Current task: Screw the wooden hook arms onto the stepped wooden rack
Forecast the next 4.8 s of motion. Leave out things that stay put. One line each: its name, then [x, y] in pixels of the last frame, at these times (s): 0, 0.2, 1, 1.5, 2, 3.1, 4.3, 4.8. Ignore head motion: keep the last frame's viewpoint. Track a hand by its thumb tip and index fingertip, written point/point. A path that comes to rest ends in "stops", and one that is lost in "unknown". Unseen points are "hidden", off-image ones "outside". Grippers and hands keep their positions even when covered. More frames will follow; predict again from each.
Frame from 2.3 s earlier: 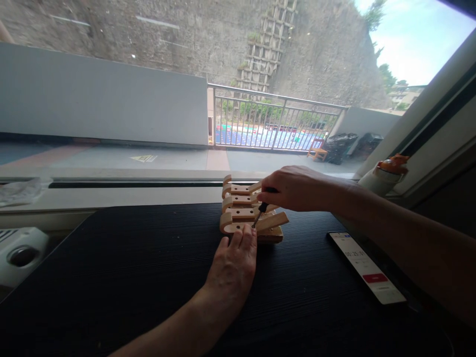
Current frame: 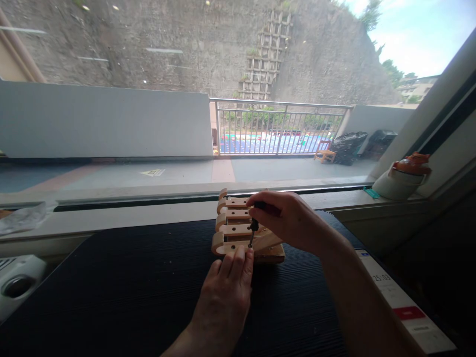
left hand: [246, 279]/[253, 251] [245, 279]/[252, 252] [242, 279]/[253, 251] [244, 279]/[253, 252] [245, 279]/[253, 252] [248, 279]/[255, 251] [226, 252]/[236, 226] [227, 252]/[236, 225]

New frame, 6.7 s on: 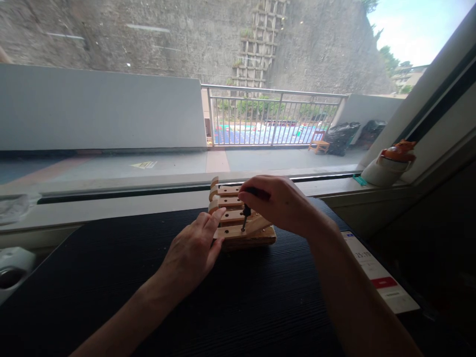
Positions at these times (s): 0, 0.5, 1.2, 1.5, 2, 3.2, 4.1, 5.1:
right hand: [245, 195]/[243, 200] [243, 198]/[240, 196] [244, 192]/[241, 196] [247, 190]/[243, 193] [242, 190]/[238, 196] [246, 187]/[245, 192] [246, 190]/[236, 193] [248, 189]/[244, 186]

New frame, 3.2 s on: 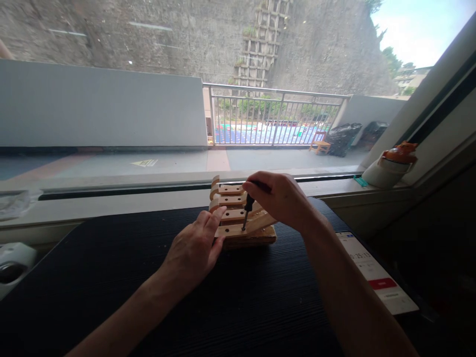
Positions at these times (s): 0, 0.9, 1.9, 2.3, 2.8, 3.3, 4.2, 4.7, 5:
left hand: [220, 235]/[227, 209] [220, 235]/[227, 209] [219, 235]/[226, 208] [219, 235]/[227, 208] [219, 236]/[226, 208] [220, 235]/[226, 207] [225, 234]/[221, 201] stops
right hand: [248, 185]/[246, 191] [247, 189]/[238, 191] [249, 187]/[245, 185] [243, 191]/[241, 192] [247, 188]/[242, 188] [246, 189]/[238, 183] [242, 190]/[242, 193] [245, 192]/[237, 191] [249, 188]/[246, 190]

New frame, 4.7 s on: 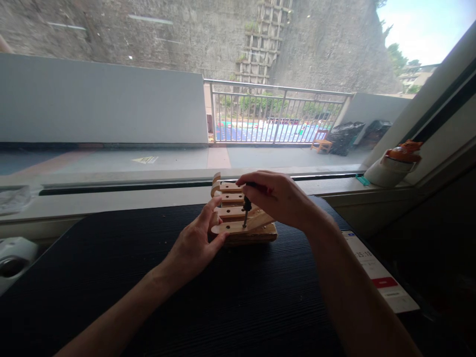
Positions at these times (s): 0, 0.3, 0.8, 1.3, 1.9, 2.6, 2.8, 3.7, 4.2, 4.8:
right hand: [247, 188]/[238, 188] [251, 184]/[248, 187] [249, 185]/[250, 188] [251, 185]/[246, 187] [255, 184]/[249, 184] [253, 183]/[252, 188] [252, 187]/[245, 189] [245, 189]/[242, 195] stops

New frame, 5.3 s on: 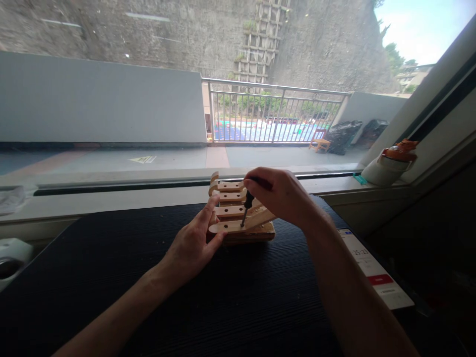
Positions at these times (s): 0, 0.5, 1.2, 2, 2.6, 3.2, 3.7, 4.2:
right hand: [249, 183]/[245, 186] [250, 184]/[246, 187] [250, 182]/[249, 187] [249, 186]/[243, 190] [248, 186]/[242, 188] [243, 191]/[235, 191] [245, 187]/[238, 187] [248, 185]/[245, 186]

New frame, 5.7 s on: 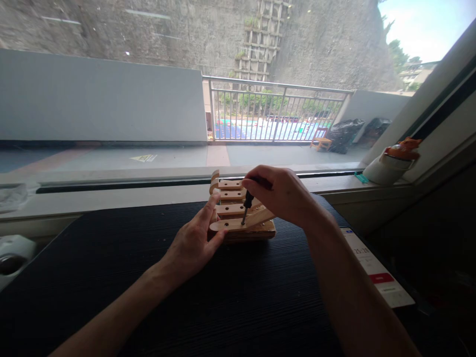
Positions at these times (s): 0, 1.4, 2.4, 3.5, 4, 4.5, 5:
right hand: [248, 183]/[246, 187] [256, 177]/[256, 187] [250, 182]/[247, 188] [252, 180]/[248, 187] [246, 185]/[244, 192] [249, 185]/[243, 190] [254, 180]/[251, 187]

